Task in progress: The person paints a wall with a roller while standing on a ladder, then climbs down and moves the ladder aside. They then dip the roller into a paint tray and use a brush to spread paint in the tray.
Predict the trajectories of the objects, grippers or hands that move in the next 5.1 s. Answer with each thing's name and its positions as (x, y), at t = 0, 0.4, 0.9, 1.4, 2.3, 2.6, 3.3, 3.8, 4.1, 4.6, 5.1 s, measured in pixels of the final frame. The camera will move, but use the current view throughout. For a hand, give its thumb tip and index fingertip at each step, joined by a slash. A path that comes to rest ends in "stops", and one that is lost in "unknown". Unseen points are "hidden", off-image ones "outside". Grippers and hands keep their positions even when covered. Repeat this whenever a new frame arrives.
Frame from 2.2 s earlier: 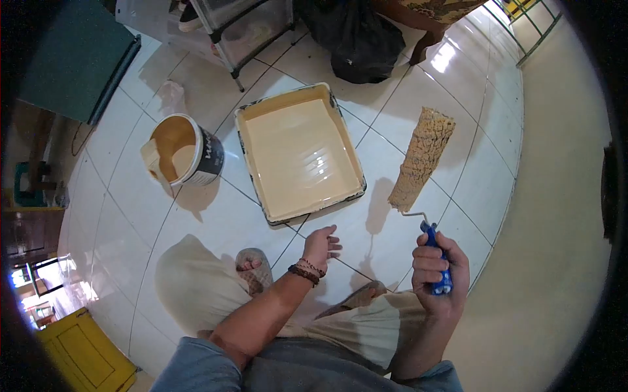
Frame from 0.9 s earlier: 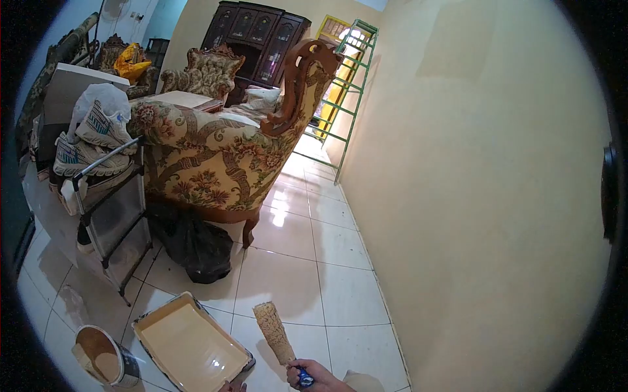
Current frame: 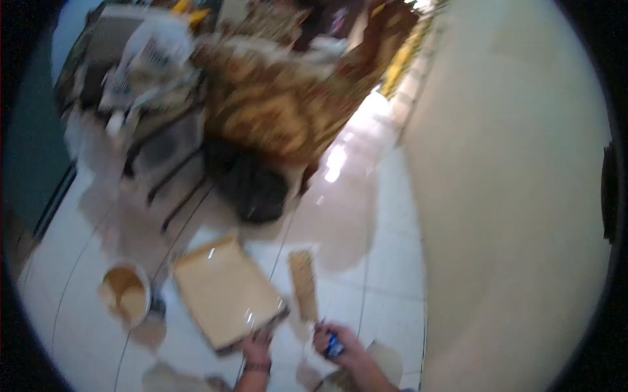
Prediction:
paint roller with blue handle: (304, 286) (297, 288) (296, 289) (287, 288) (240, 321) (240, 325) (240, 324) (232, 311) (222, 297) (213, 286) (219, 291)
left hand: (255, 330)/(259, 323) (249, 326)/(252, 326) (247, 327)/(248, 329) (247, 327)/(246, 327) (263, 343)/(253, 342) (259, 344)/(250, 342) stops
right hand: (324, 326)/(323, 330) (324, 321)/(319, 324) (325, 322)/(318, 325) (320, 323)/(312, 327) (284, 350)/(290, 354) (281, 352)/(289, 355) (278, 351)/(290, 353) (265, 338)/(278, 342) (253, 323)/(266, 328) (242, 310)/(257, 316) (252, 318)/(265, 321)

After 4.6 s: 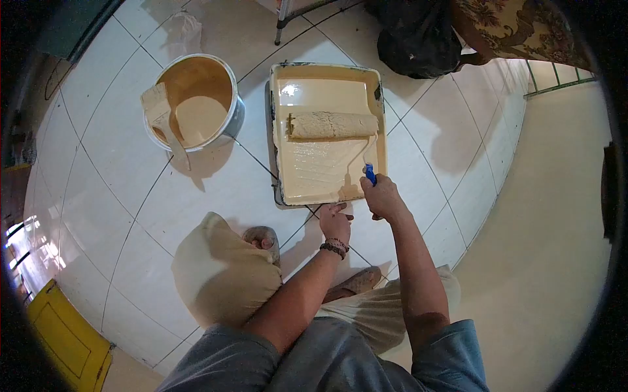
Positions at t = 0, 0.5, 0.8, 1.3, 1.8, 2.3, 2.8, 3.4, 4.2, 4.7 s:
paint roller with blue handle: (335, 125) (334, 133) (336, 156) (340, 157) (332, 104) (329, 113) (331, 128) (329, 116) (329, 134) (336, 145)
right hand: (364, 176)/(372, 188) (364, 187)/(372, 194) (362, 213)/(369, 220) (370, 218)/(375, 230) (357, 162)/(361, 174) (352, 170)/(358, 180) (365, 183)/(370, 198) (364, 164)/(372, 176) (361, 186)/(369, 198) (367, 207)/(372, 218)

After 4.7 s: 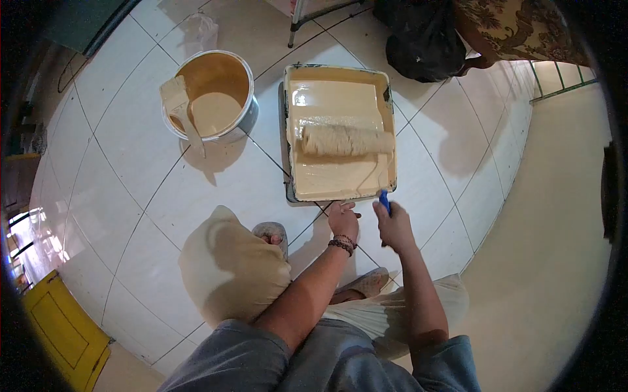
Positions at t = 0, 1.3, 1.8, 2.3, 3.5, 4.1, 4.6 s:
paint roller with blue handle: (347, 141) (342, 188) (341, 147) (346, 168) (348, 145) (341, 159) (341, 139)
left hand: (347, 212)/(348, 202) (346, 208)/(344, 199) (345, 204)/(347, 200) (340, 200)/(346, 198) (371, 188)/(374, 195) (384, 195)/(383, 201) (383, 178)/(380, 186)
right hand: (377, 202)/(382, 214) (364, 248)/(374, 252) (364, 204)/(373, 209) (371, 221)/(368, 232) (369, 194)/(369, 207) (382, 207)/(376, 229) (381, 186)/(376, 211)

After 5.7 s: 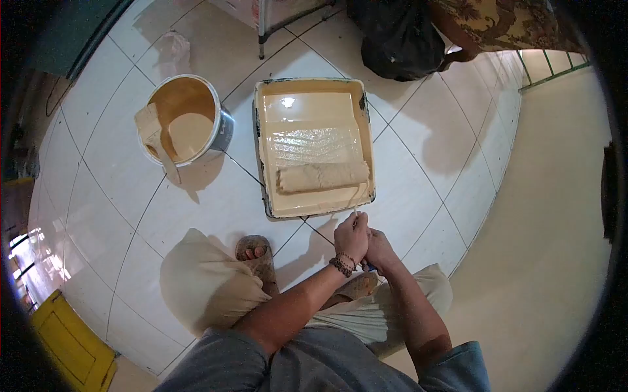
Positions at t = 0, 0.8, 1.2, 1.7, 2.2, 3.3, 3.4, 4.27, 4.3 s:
paint roller with blue handle: (325, 177) (316, 139) (333, 179) (323, 142) (326, 180) (323, 176) (323, 165) (316, 175) (316, 180)
left hand: (363, 210)/(362, 225) (349, 173)/(349, 188) (369, 217)/(369, 229) (358, 175)/(358, 190) (369, 217)/(367, 230) (363, 208)/(362, 221) (360, 197)/(361, 208) (352, 210)/(352, 203) (350, 211)/(352, 206)
right hand: (356, 228)/(355, 242) (336, 195)/(344, 198) (364, 228)/(362, 240) (354, 185)/(357, 201) (360, 239)/(361, 248) (353, 225)/(354, 237) (349, 214)/(351, 226) (338, 225)/(342, 218) (337, 226)/(341, 219)

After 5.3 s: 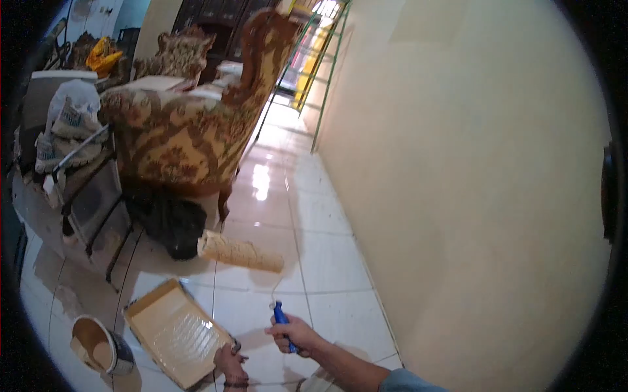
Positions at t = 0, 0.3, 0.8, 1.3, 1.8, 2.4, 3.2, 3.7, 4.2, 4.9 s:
paint roller with blue handle: (242, 254) (222, 249) (217, 257) (192, 304) (195, 337) (213, 357) (206, 358) stops
paint-covered brush: (83, 355) (83, 355) (83, 355) (83, 355) (83, 355) (83, 355) (83, 355) (84, 348) (138, 311) (183, 305)
left hand: (228, 341)/(231, 344) (224, 327)/(228, 333) (231, 333)/(230, 340) (219, 317)/(218, 323) (221, 310)/(222, 321) (213, 328)/(213, 333) (188, 332)/(185, 327) (154, 328)/(156, 331) (173, 335)/(177, 337) (214, 332)/(214, 335)
right hand: (267, 329)/(275, 325) (254, 327)/(262, 321) (245, 322)/(253, 319) (224, 340)/(229, 340) (228, 365)/(231, 359) (238, 391)/(241, 387) (118, 363)/(114, 354) (105, 369)/(98, 356) (161, 306)/(161, 310) (188, 304)/(192, 301)

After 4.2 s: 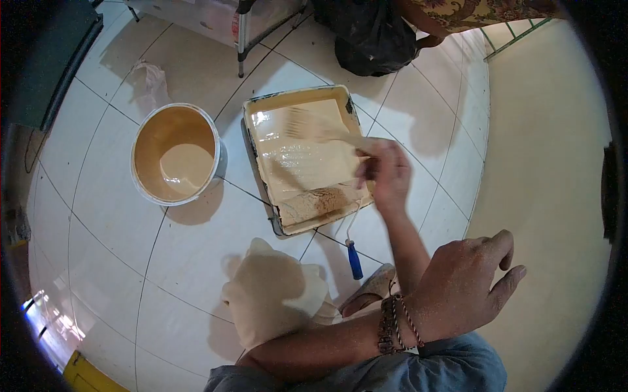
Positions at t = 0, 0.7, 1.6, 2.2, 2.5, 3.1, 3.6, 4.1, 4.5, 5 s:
paint-covered brush: (324, 131) (362, 139) (390, 188) (388, 187) (384, 186) (373, 173) (291, 160) (288, 154) (293, 175) (291, 153)
left hand: (519, 268)/(500, 260) (517, 260)/(499, 254) (511, 255)/(494, 251) (510, 255)/(493, 250) (509, 255)/(492, 250) (507, 254)/(491, 250) (506, 247)/(490, 242) (506, 245)/(488, 238) (504, 244)/(486, 239) (504, 252)/(486, 246)
right hand: (378, 142)/(365, 145) (371, 141)/(372, 138) (401, 185)/(398, 193) (396, 173)/(395, 184) (395, 169)/(394, 180) (381, 157)/(381, 162) (313, 151)/(312, 147) (304, 148)/(303, 144) (314, 168)/(311, 163) (315, 158)/(314, 150)

